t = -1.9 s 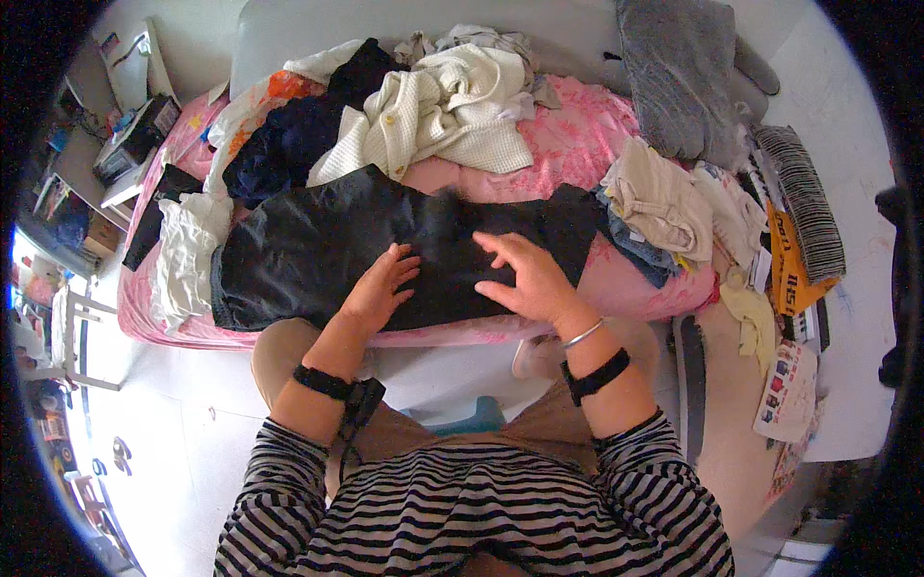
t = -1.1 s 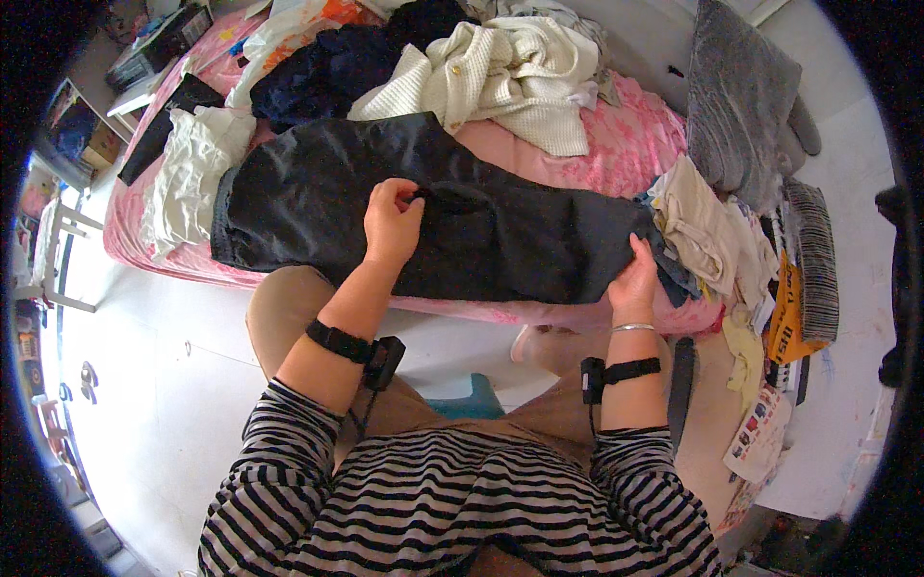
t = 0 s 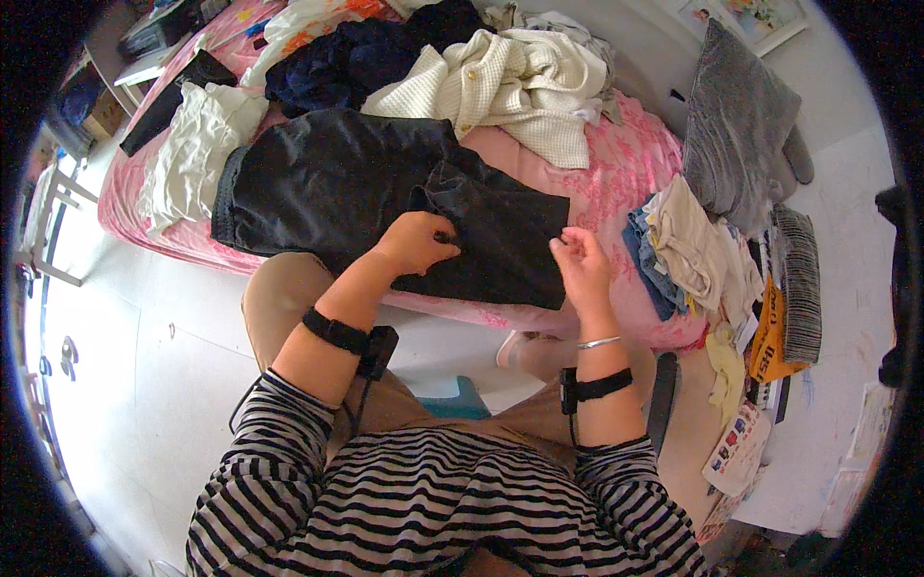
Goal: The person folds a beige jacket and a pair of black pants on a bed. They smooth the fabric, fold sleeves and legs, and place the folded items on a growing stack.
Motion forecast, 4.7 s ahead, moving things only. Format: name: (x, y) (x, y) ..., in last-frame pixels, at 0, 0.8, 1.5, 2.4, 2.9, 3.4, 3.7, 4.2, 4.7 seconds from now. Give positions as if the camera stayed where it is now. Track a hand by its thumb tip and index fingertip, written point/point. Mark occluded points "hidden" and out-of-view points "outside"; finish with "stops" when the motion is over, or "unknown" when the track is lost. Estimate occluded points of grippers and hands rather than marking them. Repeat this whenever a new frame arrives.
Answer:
black pants: (397, 199) (415, 206) (407, 196) (396, 199) (393, 204) (398, 200) (409, 207) (430, 204) (496, 233)
left hand: (455, 254)/(448, 235) (438, 217)/(416, 212) (428, 228)/(412, 221) (435, 237)/(424, 221) (400, 249)/(398, 245) (436, 237)/(418, 222) (406, 223)/(391, 202) (440, 224)/(430, 180) (490, 222)/(493, 186)
right hand: (552, 240)/(562, 232) (492, 287)/(498, 282) (535, 202)/(541, 197) (542, 196)/(546, 199) (546, 191)/(549, 193) (526, 246)/(538, 231) (545, 249)/(566, 243) (575, 234)/(571, 221) (636, 262)/(644, 256)

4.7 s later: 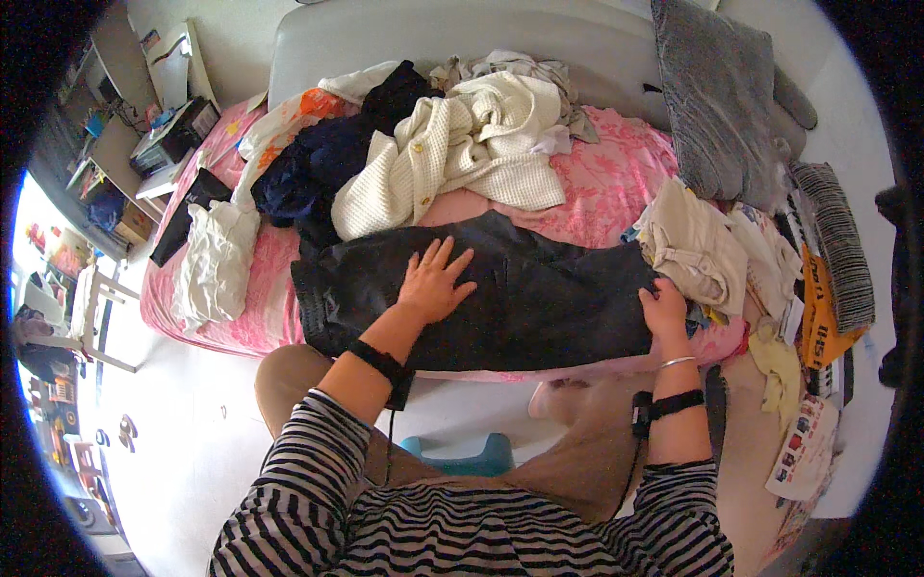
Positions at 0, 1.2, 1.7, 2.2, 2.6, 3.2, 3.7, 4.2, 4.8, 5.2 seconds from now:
black pants: (484, 293) (437, 302) (444, 293) (452, 295) (468, 295) (477, 295) (478, 296) (461, 291) (389, 316) (399, 300)
left hand: (473, 285)/(470, 248) (313, 263)/(294, 263) (430, 311)/(418, 271) (370, 282)/(352, 254) (427, 302)/(413, 266) (444, 258)/(434, 228) (495, 281)/(487, 242) (511, 338)/(514, 313) (300, 273)/(340, 278) (324, 278)/(321, 264)
right hand: (641, 286)/(650, 276) (500, 213)/(511, 219) (461, 288)/(462, 251) (472, 295)/(476, 264) (525, 283)/(536, 256) (566, 237)/(572, 240) (629, 264)/(638, 268) (643, 282)/(641, 281) (372, 301)/(373, 276) (495, 313)/(506, 310)

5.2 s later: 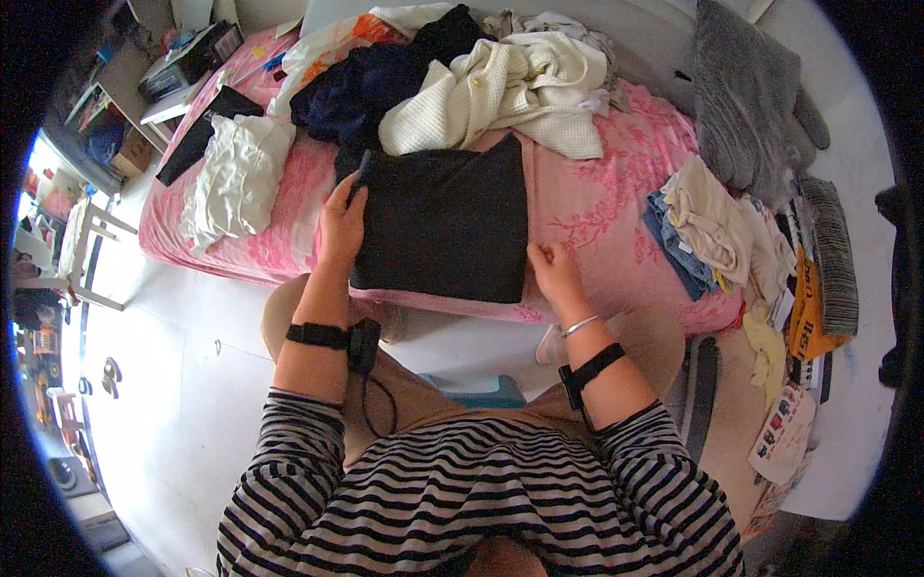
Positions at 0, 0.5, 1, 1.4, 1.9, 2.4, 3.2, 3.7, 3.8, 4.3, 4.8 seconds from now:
black pants: (440, 224) (437, 225) (438, 226) (451, 230) (453, 229) (448, 225) (437, 224) (438, 220) (446, 225) (524, 261) (602, 128)
left hand: (366, 194)/(362, 180) (398, 183)/(396, 159) (396, 167)/(394, 163) (437, 177)/(439, 164) (428, 160)/(420, 164) (414, 162)/(414, 157) (363, 218)/(328, 202) (370, 225)/(360, 214) (373, 228)/(368, 222) (454, 254)/(461, 251) (630, 61)/(633, 68)
right hand: (531, 248)/(539, 247) (498, 208)/(518, 180) (494, 217)/(518, 192) (519, 168)/(530, 155) (523, 157)/(527, 147) (512, 159)/(530, 143) (523, 225)/(535, 222) (488, 240)/(505, 216) (501, 236)/(512, 210) (584, 256)/(578, 234) (644, 217)/(626, 209)

